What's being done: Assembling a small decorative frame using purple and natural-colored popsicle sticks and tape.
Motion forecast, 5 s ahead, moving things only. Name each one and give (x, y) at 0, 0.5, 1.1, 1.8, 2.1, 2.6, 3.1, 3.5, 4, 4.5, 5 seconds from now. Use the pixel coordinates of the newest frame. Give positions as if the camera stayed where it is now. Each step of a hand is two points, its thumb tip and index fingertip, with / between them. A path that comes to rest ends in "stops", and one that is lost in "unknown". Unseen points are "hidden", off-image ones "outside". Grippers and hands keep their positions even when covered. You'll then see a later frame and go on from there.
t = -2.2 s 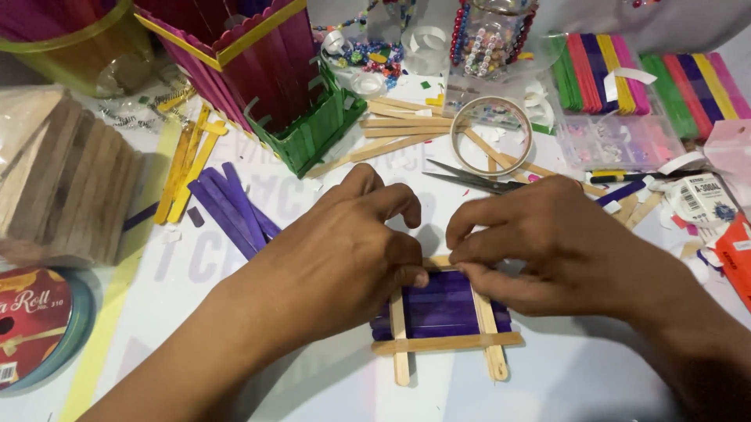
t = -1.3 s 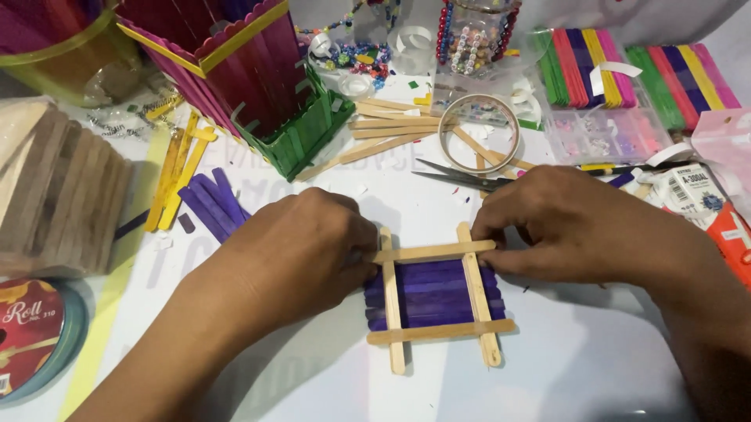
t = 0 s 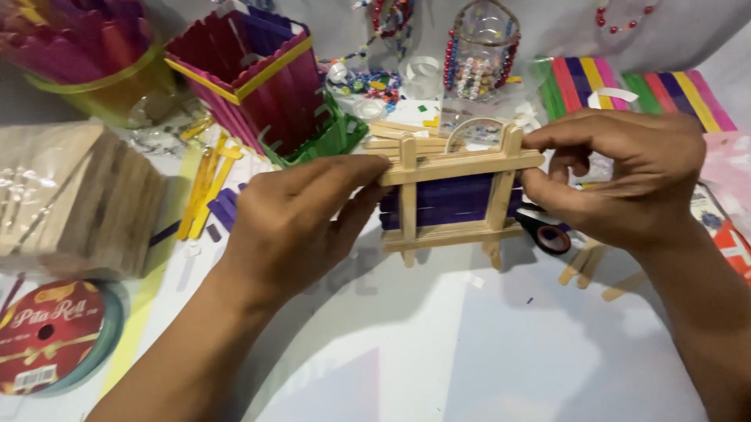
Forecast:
purple and natural popsicle stick frame: (453, 199) (440, 204) (441, 211) (455, 218) (460, 238) (450, 213) (458, 236) (442, 201) (446, 178) (448, 189) (444, 193)
left hand: (380, 189)/(380, 168) (371, 185)/(371, 173) (372, 189)/(367, 198) (409, 215)/(408, 173) (431, 244)/(428, 234) (425, 236)/(419, 213) (448, 248)/(439, 229) (415, 199)/(404, 192) (409, 194)/(401, 189) (409, 203)/(400, 203) (410, 201)/(406, 205)
right hand: (530, 148)/(532, 136) (512, 158)/(515, 148) (511, 163)/(513, 154) (520, 163)/(518, 145) (501, 185)/(500, 159) (475, 241)/(487, 165) (468, 249)/(474, 220) (545, 184)/(502, 136) (493, 196)/(481, 173) (495, 197)/(496, 196) (484, 203)/(474, 179)

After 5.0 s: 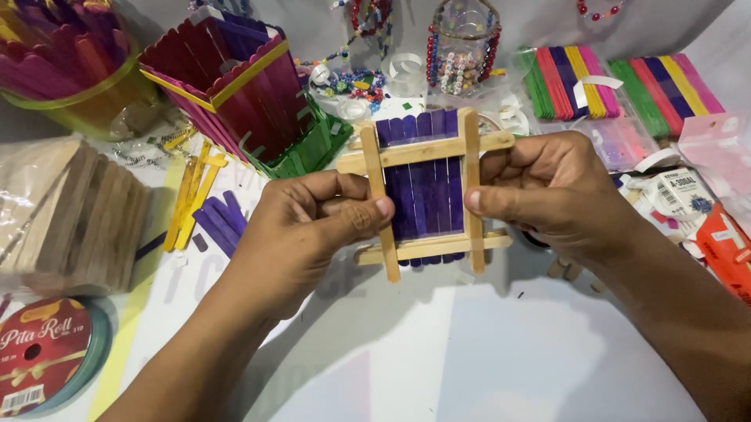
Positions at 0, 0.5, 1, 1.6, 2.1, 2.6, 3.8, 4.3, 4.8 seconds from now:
purple and natural popsicle stick frame: (425, 195) (399, 233) (388, 289) (390, 296) (394, 295) (397, 297) stops
left hand: (390, 205)/(386, 209) (365, 214)/(371, 207) (369, 256)/(365, 254) (332, 219)/(340, 233) (371, 281)/(333, 281) (389, 256)/(353, 270) (328, 155)/(339, 158) (320, 197)/(326, 214) (309, 204)/(306, 216)
right hand: (468, 202)/(457, 178) (519, 251)/(493, 239) (471, 172)/(468, 167) (413, 143)/(417, 155) (422, 157)/(417, 164) (393, 151)/(393, 146) (400, 127)/(403, 133) (393, 162)/(414, 173) (423, 138)/(425, 146)

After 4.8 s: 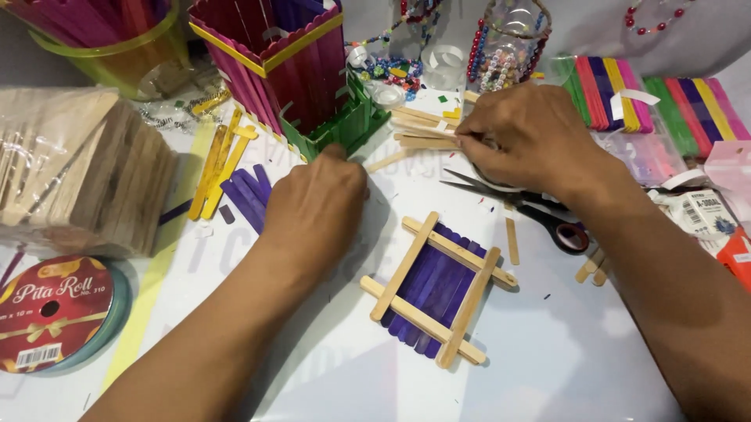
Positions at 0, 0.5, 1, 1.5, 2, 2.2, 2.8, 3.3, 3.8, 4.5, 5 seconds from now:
roll of tape: (499, 164) (506, 177) (515, 189) (516, 192) (521, 211) (522, 211) (548, 246) stops
natural popsicle stick: hidden hidden (427, 167) (429, 169) (424, 147) (427, 149) (484, 140) (465, 144) (429, 207) stops
natural popsicle stick: (425, 142) (398, 156) (394, 196) stops
natural popsicle stick: hidden hidden hidden hidden hidden hidden hidden hidden (378, 106) (424, 168) (424, 168)
left hand: (344, 187)/(339, 198) (327, 181)/(338, 183) (330, 197)/(333, 202) (332, 198)/(338, 205) (424, 176)/(408, 105) (408, 152)/(411, 146) (401, 155)/(401, 153) (420, 154)/(417, 135) (419, 143)/(418, 146) (376, 129)/(356, 100) (390, 142)/(388, 136)
right hand: (467, 132)/(465, 140) (451, 133)/(428, 132) (461, 154)/(452, 158) (445, 166)/(445, 165) (430, 158)/(421, 147) (418, 151)/(418, 154) (459, 104)/(460, 113) (446, 114)/(450, 114) (417, 163)/(417, 168) (456, 142)/(446, 141) (460, 142)/(460, 144)

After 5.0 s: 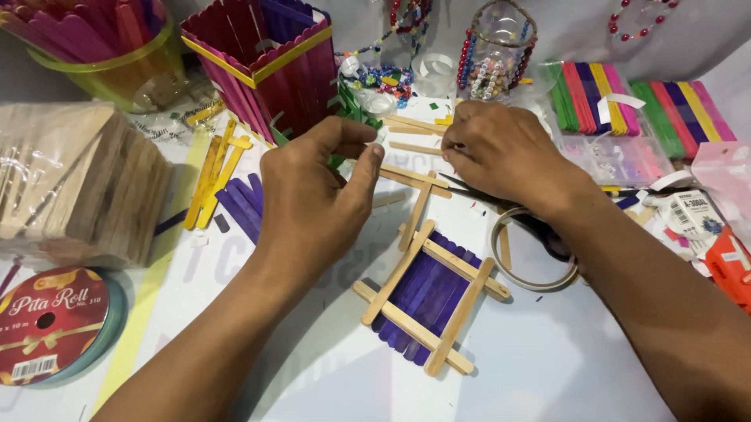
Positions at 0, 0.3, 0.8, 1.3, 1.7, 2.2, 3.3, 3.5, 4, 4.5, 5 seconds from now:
natural popsicle stick: hidden hidden (414, 129) (420, 133) (433, 132) (386, 150) (398, 146) (401, 159) (389, 151) (388, 142) (376, 149)
natural popsicle stick: (418, 149) (411, 159) (399, 170) stops
left hand: (376, 148)/(375, 142) (385, 153)/(381, 120) (361, 175)/(352, 194) (376, 171)/(370, 179) (388, 173)/(385, 159) (404, 153)/(403, 155) (365, 131)/(379, 130) (379, 141)/(388, 129) (386, 140)/(386, 124) (356, 124)/(370, 123) (355, 126)/(367, 132)
right hand: (449, 147)/(450, 149) (436, 166)/(433, 174) (453, 148)/(444, 139) (450, 154)/(437, 146) (447, 155)/(440, 144) (404, 178)/(407, 174) (452, 114)/(447, 114) (444, 173)/(436, 157) (428, 174)/(428, 169) (449, 130)/(444, 128) (464, 164)/(460, 168)

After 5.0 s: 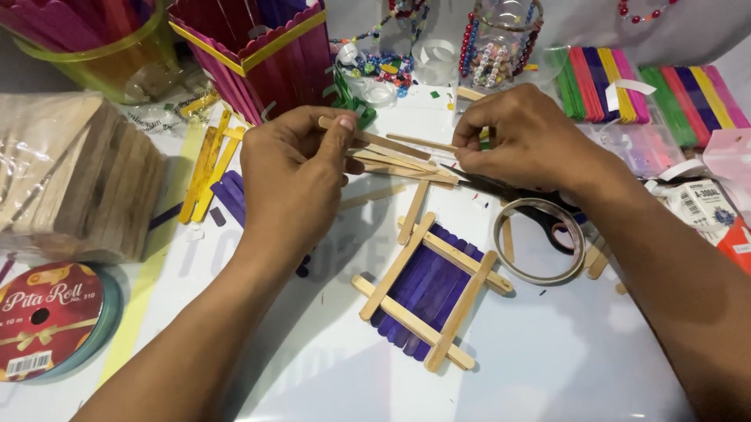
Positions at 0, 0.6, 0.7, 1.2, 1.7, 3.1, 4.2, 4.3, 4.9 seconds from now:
natural popsicle stick: (375, 140) (370, 133) (370, 133) (364, 122) (308, 106) (423, 248) (406, 229) (403, 229) (400, 241)
natural popsicle stick: (427, 143) (430, 144) (442, 152) (422, 172) hidden (471, 141) (458, 248) (452, 240) (447, 235)
left hand: (353, 116)/(365, 122) (346, 112)/(356, 116) (346, 117)/(348, 102) (396, 134)/(402, 132) (315, 98)/(343, 101) (401, 268)/(359, 282) (384, 235)/(371, 243) (397, 230)/(365, 240) (387, 248)/(343, 256)
right hand: (467, 155)/(462, 159) (462, 151)/(460, 151) (474, 155)/(472, 159) (407, 162)/(402, 138) (423, 175)/(415, 169) (512, 155)/(513, 154) (516, 274)/(498, 235) (514, 284)/(506, 253) (478, 243)/(476, 241)

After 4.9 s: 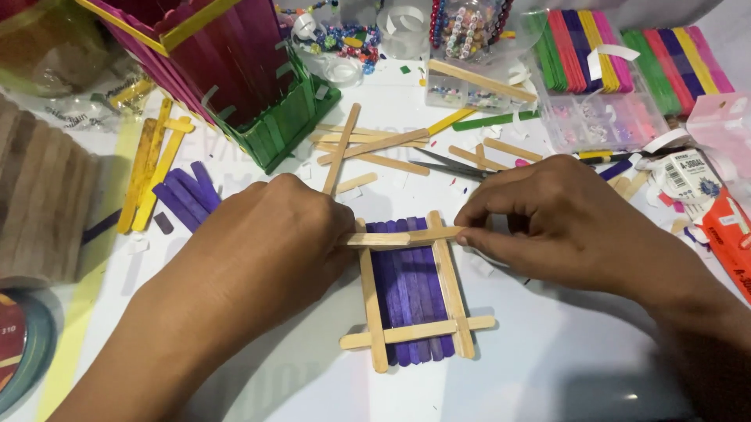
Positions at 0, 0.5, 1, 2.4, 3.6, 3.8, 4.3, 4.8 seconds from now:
natural popsicle stick: (370, 239) (366, 245) (362, 237) (369, 237) (380, 226) (389, 248) (343, 229) (364, 233)
natural popsicle stick: (417, 236) (415, 234) (417, 232) (404, 236) (394, 241) (398, 239) (408, 234) (414, 231)
left hand: (355, 248)/(306, 261) (347, 252)/(306, 268) (350, 249)/(310, 270) (351, 257)/(326, 264) (361, 240)/(374, 243) (364, 252)/(364, 258) (334, 272)/(314, 260) (342, 241)/(321, 251)
right hand: (454, 238)/(452, 235) (460, 233)/(447, 229) (473, 236)/(457, 232) (447, 240)/(453, 235) (425, 243)/(434, 243) (426, 243)/(422, 234) (464, 248)/(446, 219) (454, 236)/(450, 230)

